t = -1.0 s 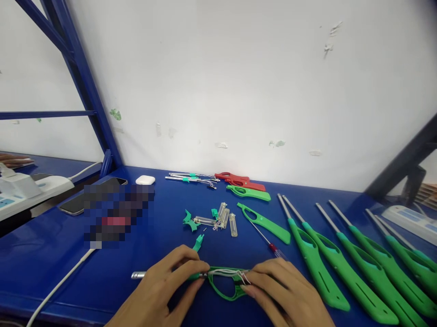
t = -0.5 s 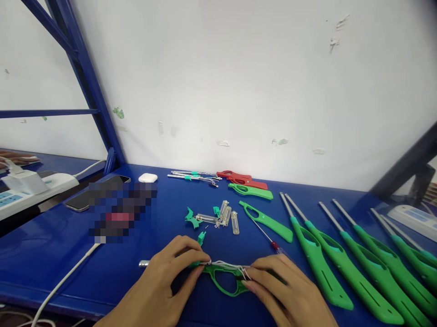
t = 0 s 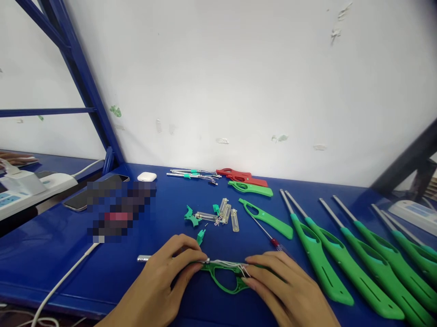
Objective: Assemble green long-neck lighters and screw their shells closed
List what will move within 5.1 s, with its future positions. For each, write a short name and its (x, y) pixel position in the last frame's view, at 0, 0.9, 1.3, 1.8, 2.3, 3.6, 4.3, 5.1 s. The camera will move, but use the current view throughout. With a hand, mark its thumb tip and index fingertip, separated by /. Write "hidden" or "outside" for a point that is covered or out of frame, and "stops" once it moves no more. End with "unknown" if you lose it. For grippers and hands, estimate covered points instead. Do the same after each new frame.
left hand: (197, 257)/(210, 263) (196, 257)/(212, 266) (192, 255)/(213, 259) (202, 259)/(213, 264) (202, 260)/(208, 273) (202, 261)/(209, 271) (202, 263)/(220, 266) (201, 263)/(216, 262)
right hand: (252, 278)/(239, 272) (251, 280)/(238, 273) (253, 278)/(238, 274) (252, 278)/(238, 274) (250, 279)/(240, 274) (254, 281)/(245, 283) stops

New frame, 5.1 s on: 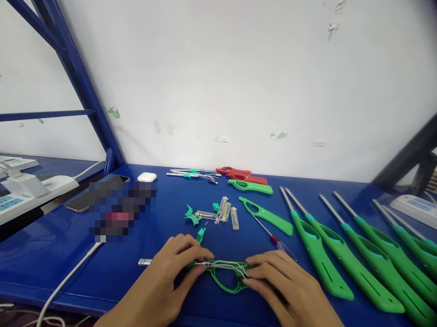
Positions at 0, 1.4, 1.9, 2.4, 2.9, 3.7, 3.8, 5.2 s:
teal plastic trigger: (201, 234) (229, 278) (229, 275) (226, 275) (231, 279) stops
left hand: (201, 262)/(216, 260) (210, 276)/(238, 279) (213, 262)/(229, 268) (211, 258)/(225, 270) (211, 266)/(229, 270) (206, 264)/(233, 265) (205, 264)/(232, 265) (201, 269)/(231, 270)

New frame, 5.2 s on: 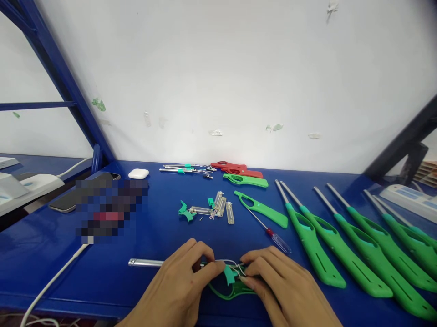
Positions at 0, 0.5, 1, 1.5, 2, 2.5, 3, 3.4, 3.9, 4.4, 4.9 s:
open green lighter body with metal neck: (225, 276) (225, 278) (228, 282) (228, 283) (228, 285) (229, 286) (230, 286) (231, 287) (230, 286) (230, 285) (231, 269)
teal plastic trigger: (229, 274) (230, 275) (233, 280) (232, 282) (232, 287) (233, 287) (233, 288) (233, 288) (232, 288) (232, 286) (237, 269)
left hand: (195, 266)/(226, 266) (195, 268)/(227, 263) (196, 273)/(229, 270) (206, 272)/(229, 271) (198, 272)/(233, 274) (206, 275)/(231, 278) (229, 288)/(234, 283) (229, 289)/(233, 287) (225, 289)/(230, 278) (228, 291)/(231, 280) (218, 269)/(230, 255)
right hand: (249, 270)/(245, 279) (252, 271)/(247, 280) (252, 281)/(245, 285) (251, 282)/(246, 285) (248, 287)/(247, 293) (252, 290)/(245, 294) (252, 290)/(250, 298) (254, 287)/(246, 287) (257, 278)/(245, 280) (247, 296)/(244, 290) (254, 272)/(250, 268)

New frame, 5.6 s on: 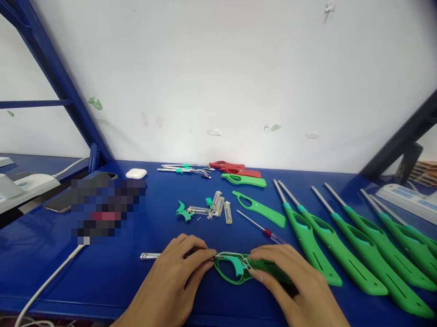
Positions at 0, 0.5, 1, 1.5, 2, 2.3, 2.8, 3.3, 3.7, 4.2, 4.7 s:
clear plastic gas tank: (227, 213) (227, 213) (227, 213) (227, 213) (226, 213) (225, 207) (242, 215) (242, 212) (240, 212) (236, 212) (228, 227)
left hand: (206, 254)/(222, 258) (208, 256)/(225, 266) (204, 256)/(216, 268) (204, 255)/(217, 253) (178, 211)/(192, 211) (180, 220)/(193, 216) (201, 219)/(204, 218) (200, 216)/(199, 213) (201, 222)/(199, 217) (209, 212)/(213, 217) (201, 215)/(207, 221)
right hand: (255, 268)/(249, 265) (253, 268)/(248, 265) (253, 269)/(248, 268) (244, 230)/(236, 230) (225, 209)/(227, 199) (222, 207)/(226, 198) (243, 219)/(244, 225) (244, 217)/(244, 222) (243, 216)/(243, 221) (240, 218)/(236, 219) (226, 230)/(218, 227)

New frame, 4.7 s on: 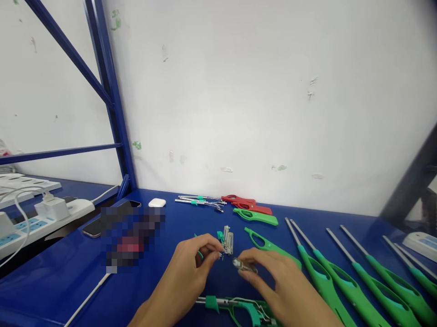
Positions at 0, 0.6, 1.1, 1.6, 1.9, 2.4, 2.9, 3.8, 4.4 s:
teal plastic trigger: (253, 313) (253, 313) (253, 313) (253, 313) (253, 313) (253, 313) (253, 311) (242, 306) (242, 310)
clear plastic gas tank: (244, 266) (241, 266) (240, 267) (235, 268) (235, 271) (262, 257) (274, 299) (258, 296) (257, 304)
left hand: (220, 249)/(224, 257) (227, 255)/(225, 273) (226, 256)/(222, 278) (227, 262)/(212, 284) (227, 267)/(211, 285) (232, 260)/(238, 262) (237, 298)/(252, 308) (223, 287)/(233, 308) (225, 291)/(236, 306)
right hand: (242, 269)/(234, 265) (242, 270)/(232, 269) (242, 271)/(230, 270) (244, 269)/(225, 268) (250, 274)/(225, 266) (264, 265)/(256, 269) (282, 302)/(279, 321) (275, 291)/(259, 303) (270, 287)/(251, 293)

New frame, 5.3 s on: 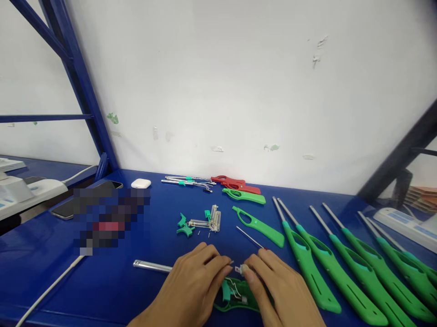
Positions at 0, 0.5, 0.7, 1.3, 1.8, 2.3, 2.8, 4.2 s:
left hand: (226, 263)/(235, 268) (226, 267)/(236, 269) (225, 267)/(235, 272) (225, 267)/(234, 275) (219, 270)/(231, 281) (218, 272)/(230, 285) (218, 273)/(232, 283) (228, 270)/(232, 282)
right hand: (248, 267)/(245, 280) (247, 270)/(245, 284) (247, 269)/(246, 284) (246, 269)/(245, 285) (245, 270)/(247, 292) (245, 270)/(247, 293) (245, 276)/(247, 294) (249, 278)/(236, 276)

